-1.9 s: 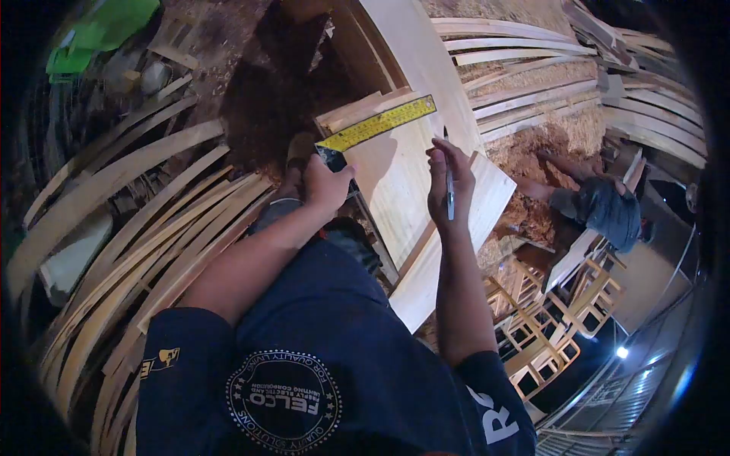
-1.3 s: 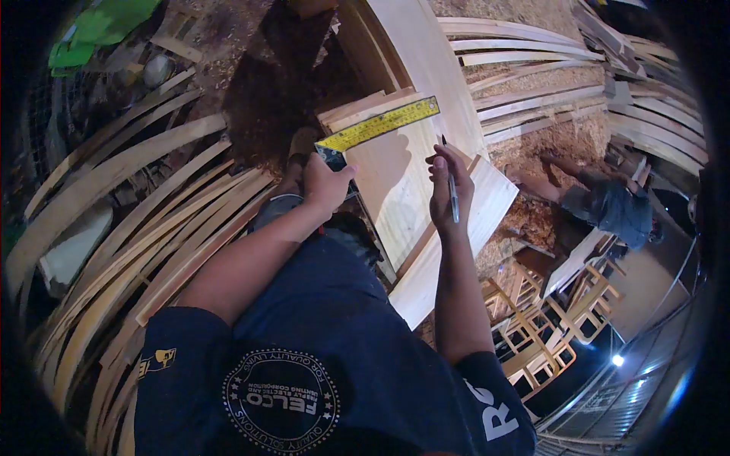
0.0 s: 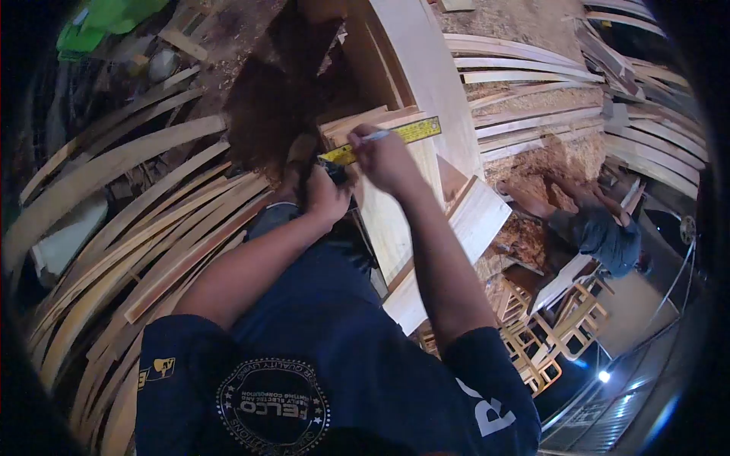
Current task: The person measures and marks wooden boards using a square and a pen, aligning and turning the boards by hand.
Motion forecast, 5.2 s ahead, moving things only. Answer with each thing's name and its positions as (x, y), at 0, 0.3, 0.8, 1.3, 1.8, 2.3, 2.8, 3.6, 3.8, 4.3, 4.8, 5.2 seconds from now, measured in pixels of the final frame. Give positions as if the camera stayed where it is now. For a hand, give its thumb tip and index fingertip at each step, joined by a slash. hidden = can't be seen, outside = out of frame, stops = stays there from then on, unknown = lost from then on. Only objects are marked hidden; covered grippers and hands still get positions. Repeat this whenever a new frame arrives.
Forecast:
yellow try square with dark handle: (394, 136) (372, 144) (386, 138) (376, 143) (434, 42) (471, 43) stops
pen: (371, 137) (458, 108) (344, 142) (446, 168) (442, 312) (381, 354) (407, 365) (508, 253) (505, 225) (482, 237) (420, 304) (416, 288)
yellowish wooden board: (390, 214) (390, 214) (390, 214) (390, 214) (390, 214) (390, 214) (443, 254) (439, 254) (445, 249) (445, 248) (423, 248) (407, 206)
pale pinkish wooden board: (464, 234) (464, 234) (464, 234) (464, 234) (460, 261) (423, 257) (435, 263) (478, 163) (466, 132) (448, 116) stops
left hand: (352, 174)/(332, 166) (354, 180)/(330, 170) (357, 174)/(339, 169) (349, 181)/(333, 168) (412, 52)/(406, 53) (410, 87)/(399, 86) (388, 152)/(384, 130) (383, 149)/(375, 126) (385, 150)/(377, 126) (384, 150)/(378, 128) (379, 147)/(373, 123) (344, 89)/(330, 72)
right hand: (359, 135)/(364, 139) (433, 106)/(432, 114) (335, 145)/(341, 145) (444, 144)/(445, 140) (454, 296)/(455, 296) (383, 343)/(372, 345) (418, 353)/(406, 349) (515, 249)/(497, 245) (508, 219)/(492, 219) (486, 235)/(484, 239) (427, 303)/(430, 309) (423, 282)/(430, 294)

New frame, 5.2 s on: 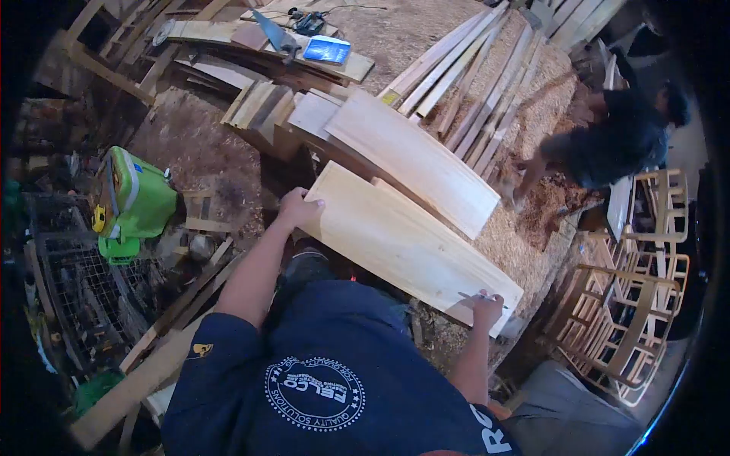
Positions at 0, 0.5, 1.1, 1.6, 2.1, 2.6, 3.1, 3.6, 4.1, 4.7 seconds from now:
pen: (480, 300) (447, 268) (285, 191) (351, 214) (347, 169) (318, 131) (310, 124) (306, 142) (305, 202) (239, 330)
yellowish wooden board: (408, 246) (340, 224) (289, 179) (246, 181) (206, 147) (210, 100) (233, 96) stops
left hand: (322, 202)/(309, 196) (264, 180)/(254, 181) (276, 216)/(274, 200) (228, 186)/(224, 184) (195, 155)/(193, 157) (204, 110)/(204, 108) (222, 106)/(225, 103) (223, 109)/(229, 105) (237, 107)/(240, 106) (313, 199)/(321, 194)
right hand: (481, 291)/(496, 297) (434, 252)/(435, 255) (270, 180)/(292, 182) (331, 186)/(340, 188) (330, 147)/(350, 154) (306, 122)/(322, 134) (302, 114)/(317, 130) (299, 129)/(315, 143) (305, 180)/(312, 189) (202, 337)/(194, 293)

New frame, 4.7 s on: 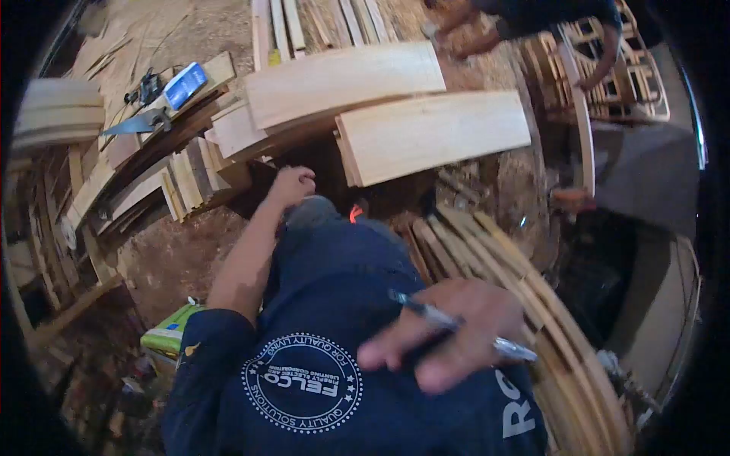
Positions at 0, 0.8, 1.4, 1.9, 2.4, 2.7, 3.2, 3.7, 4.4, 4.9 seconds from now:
pen: (456, 324) (460, 47) (438, 162) (452, 172) (534, 183) (545, 191) (517, 200) (473, 216) (525, 179) (556, 142)
pale pinkish wooden board: (344, 82) (358, 84) (350, 83) (372, 54) (480, 98) (493, 118) (456, 124) (455, 134) (464, 127) (446, 129)
left hand: (311, 184)/(311, 174) (318, 68)/(308, 52) (324, 50)/(305, 61) (330, 31)/(303, 48) (468, 88)/(434, 81) (483, 109)/(465, 97) (365, 141)/(355, 119) (375, 139)/(367, 123) (373, 131)/(358, 116) (337, 131)/(318, 130)
right hand: (436, 364)/(398, 349) (356, 47)/(356, 17) (409, 142)/(420, 153) (436, 156)/(444, 163) (525, 172)/(527, 170) (538, 181)/(539, 180) (505, 188)/(506, 182) (457, 196)/(447, 183) (518, 162)/(512, 152) (546, 133)/(542, 130)

